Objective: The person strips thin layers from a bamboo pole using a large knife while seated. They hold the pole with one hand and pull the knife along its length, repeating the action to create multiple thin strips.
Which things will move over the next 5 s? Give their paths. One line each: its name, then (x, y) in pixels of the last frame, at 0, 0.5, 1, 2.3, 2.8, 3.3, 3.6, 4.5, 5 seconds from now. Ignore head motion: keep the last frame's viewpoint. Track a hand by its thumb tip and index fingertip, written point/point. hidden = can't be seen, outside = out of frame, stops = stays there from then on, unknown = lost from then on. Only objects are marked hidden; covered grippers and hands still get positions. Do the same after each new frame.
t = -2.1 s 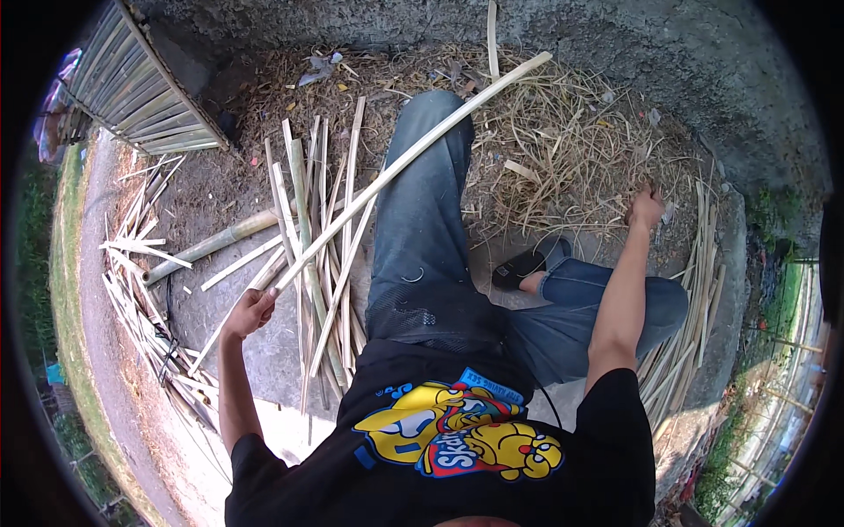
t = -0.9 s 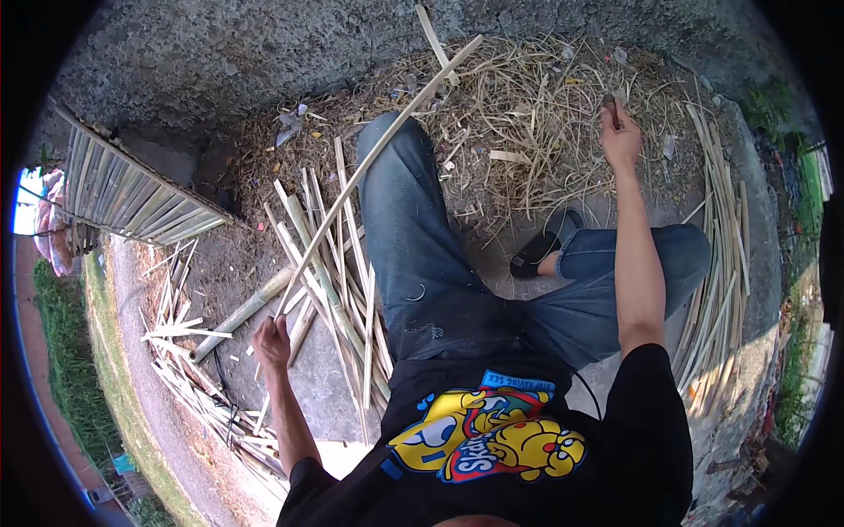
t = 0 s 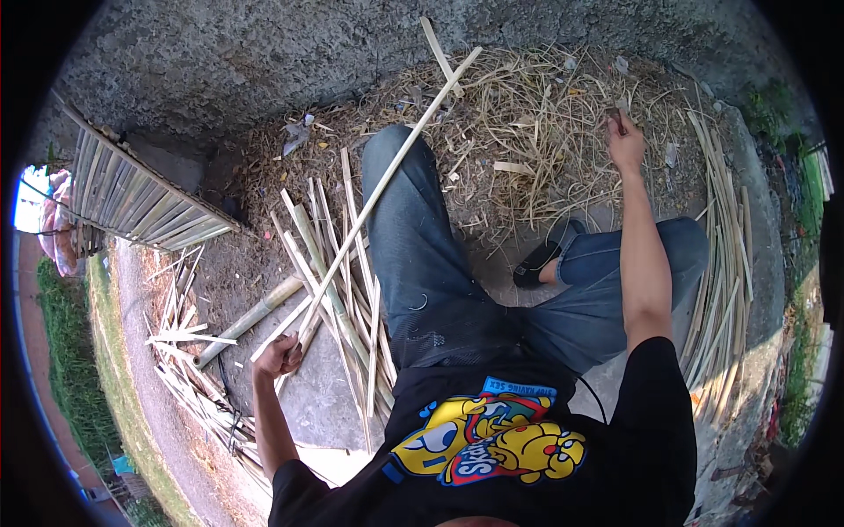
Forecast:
large machete with wooden handle: (615, 111) (399, 126) (378, 169) (393, 143) (435, 120) (419, 130) (618, 112) (436, 128) (410, 156)
long pale bamboo strip: (369, 207) (381, 190) (382, 197) (401, 200) (404, 205) (400, 204) (395, 207) (395, 213) (394, 214)
left hand: (293, 324)/(286, 352) (324, 274)/(315, 305) (341, 256)/(330, 292) (358, 257)/(348, 289) (347, 279)/(336, 307) (336, 305)/(326, 332) (327, 323)/(317, 348) (334, 304)/(325, 331) (336, 305)/(327, 332)
right hand: (607, 113)/(616, 101) (464, 185)/(452, 155) (468, 189)/(447, 171) (463, 197)/(449, 171) (494, 171)/(484, 146) (499, 165)/(511, 151) (619, 114)/(612, 128) (499, 171)/(507, 149) (485, 198)/(491, 172)

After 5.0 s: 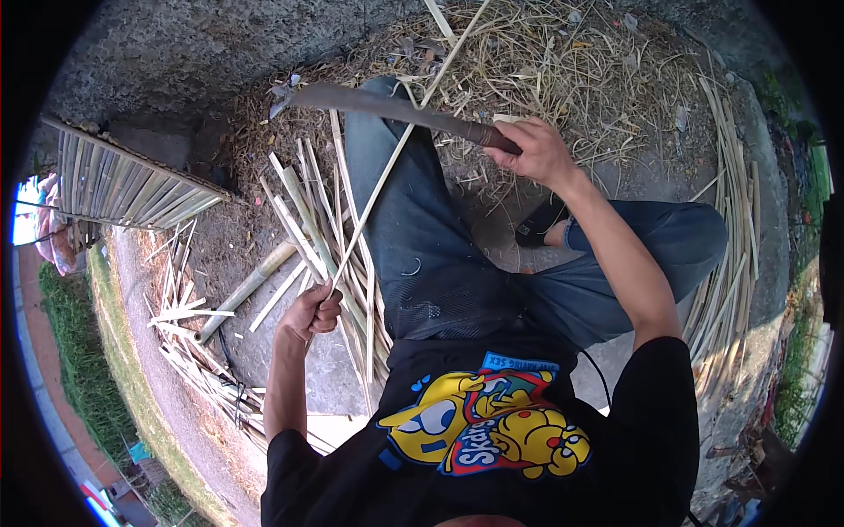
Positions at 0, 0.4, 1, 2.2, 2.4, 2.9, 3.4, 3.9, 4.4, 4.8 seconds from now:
large machete with wooden handle: (402, 112) (376, 169) (378, 172) (554, 34) (536, 22) (545, 31) (402, 77) (361, 157) (626, 33) (435, 78)
long pale bamboo strip: (386, 174) (378, 192) (385, 192) (426, 163) (435, 144) (407, 155) (365, 160) (369, 197) (352, 206) (362, 204)
left hand: (328, 273)/(319, 302) (332, 267)/(323, 296) (328, 267)/(319, 292) (312, 274)/(300, 295) (317, 267)/(303, 292) (335, 251)/(314, 253) (342, 211)/(334, 216) (353, 231)/(343, 249) (328, 257)/(317, 274) (348, 236)/(329, 252)
right hand: (485, 157)/(492, 129) (469, 175)/(473, 143) (480, 175)/(486, 145) (571, 59)/(561, 77) (553, 69)/(562, 79) (493, 67)/(504, 71) (463, 139)/(479, 126) (434, 168)/(472, 153) (634, 58)/(628, 90) (481, 131)/(504, 146)

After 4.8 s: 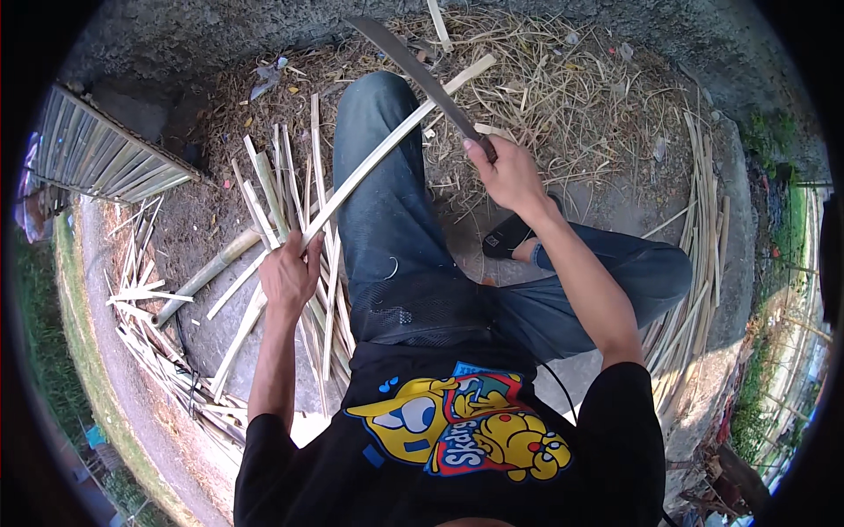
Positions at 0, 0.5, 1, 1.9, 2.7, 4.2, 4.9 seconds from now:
large machete with wooden handle: (429, 82) (638, 131) (378, 119) (597, 121) (724, 252) (695, 231) (450, 69)
long pale bamboo strip: (336, 202) (296, 224) (340, 188) (257, 222) hidden hidden hidden
long thin bamboo strip: hidden hidden hidden hidden hidden (663, 204) (504, 6)
left hand: (319, 233)/(297, 247) (276, 282)/(268, 298) (313, 227)/(305, 265) (263, 233)/(272, 254) (337, 255)/(321, 243) (296, 108)/(299, 101) (386, 101)/(416, 99)
right hand: (467, 141)/(486, 158) (643, 106)/(634, 134) (442, 169)/(464, 171) (597, 110)/(594, 139) (696, 254)/(693, 263) (674, 199)/(674, 200) (338, 193)/(361, 193)

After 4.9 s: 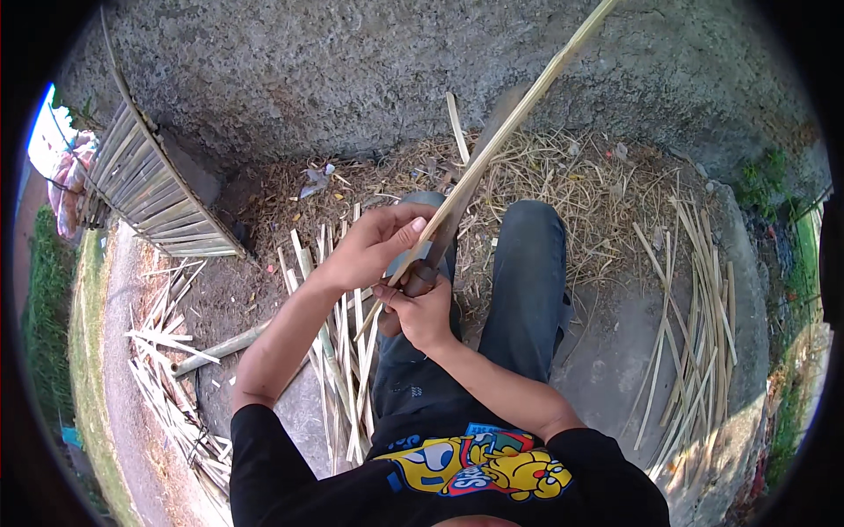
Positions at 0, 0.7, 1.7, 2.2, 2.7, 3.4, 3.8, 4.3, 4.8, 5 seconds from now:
large machete with wooden handle: (464, 191) (509, 172) (419, 174) (408, 196) (406, 218) (510, 151) (493, 155) (546, 182) (378, 243) (374, 262)
long thin bamboo strip: (498, 141) (424, 223) (381, 269) (395, 273) (392, 282) (159, 294) (369, 241) (404, 262) (403, 265) (404, 271)
left hand: (420, 214)/(440, 214) (387, 271)/(388, 267) (331, 329)/(331, 333) (357, 323)/(354, 319) (337, 338)/(334, 334) (152, 292)/(160, 274) (383, 224)/(405, 213) (339, 303)/(327, 288) (380, 292)/(379, 305) (383, 296)/(379, 306)
right hand: (380, 281)/(398, 282) (470, 248)/(476, 264) (453, 210)/(484, 217) (449, 233)/(478, 235) (458, 244)/(484, 245) (484, 176)/(487, 192) (434, 198)/(443, 195) (502, 200)/(506, 200) (423, 287)/(459, 287) (420, 293)/(458, 290)

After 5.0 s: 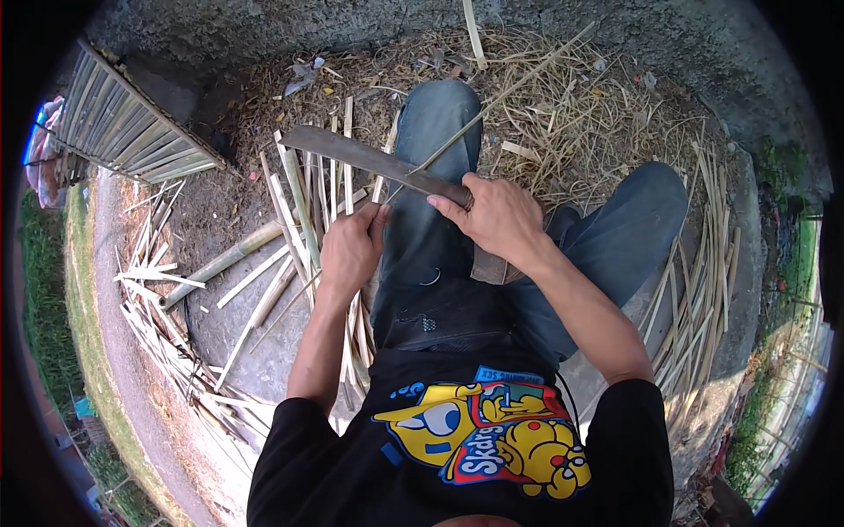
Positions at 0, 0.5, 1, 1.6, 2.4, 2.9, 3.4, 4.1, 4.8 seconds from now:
large machete with wooden handle: (376, 162) (452, 96) (583, 56) (426, 92) (601, 75) (714, 232) (633, 334) (712, 314) (732, 167)
long thin bamboo strip: (411, 174) (385, 190) (362, 181) (380, 162) (330, 167) hidden hidden hidden hidden
long tan bamboo strip: hidden hidden hidden hidden hidden hidden (651, 285) (710, 199) (480, 109)
left hand: (386, 204)/(379, 215) (351, 231)/(341, 242) (259, 270)/(259, 273) (306, 226)/(304, 217) (284, 261)/(289, 261) (344, 269)/(330, 250) (330, 250)/(322, 230) (430, 107)/(422, 67) (317, 50)/(301, 19)
right hand: (432, 202)/(477, 201) (483, 152)/(519, 162) (587, 95)/(602, 128) (471, 151)/(504, 170) (611, 99)/(594, 129) (694, 239)/(694, 245) (614, 338)/(614, 342) (655, 300)/(666, 304) (648, 230)/(666, 223)

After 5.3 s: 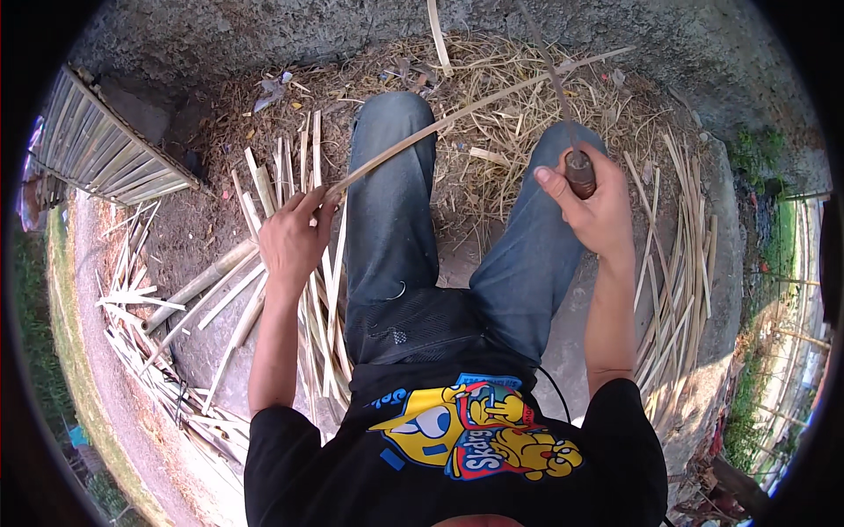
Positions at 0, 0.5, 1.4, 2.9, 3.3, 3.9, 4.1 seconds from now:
large machete with wooden handle: (561, 99) (326, 172) (473, 59) (555, 52) (704, 139) (683, 107) (593, 78)
long tan bamboo strip: (376, 163) (386, 168) (369, 201) (394, 146) (339, 149) (362, 147) (370, 157)
left hand: (333, 192)/(323, 186) (339, 217)/(334, 225) (319, 255)/(320, 271) (215, 280)/(216, 287) (193, 330)/(193, 333) (261, 246)/(257, 258) (304, 220)/(295, 240)
right hand: (544, 165)/(563, 172) (381, 219)/(420, 218) (490, 109)/(519, 126) (575, 92)/(587, 115) (676, 139)/(672, 150) (684, 123)/(673, 145) (608, 122)/(605, 145)

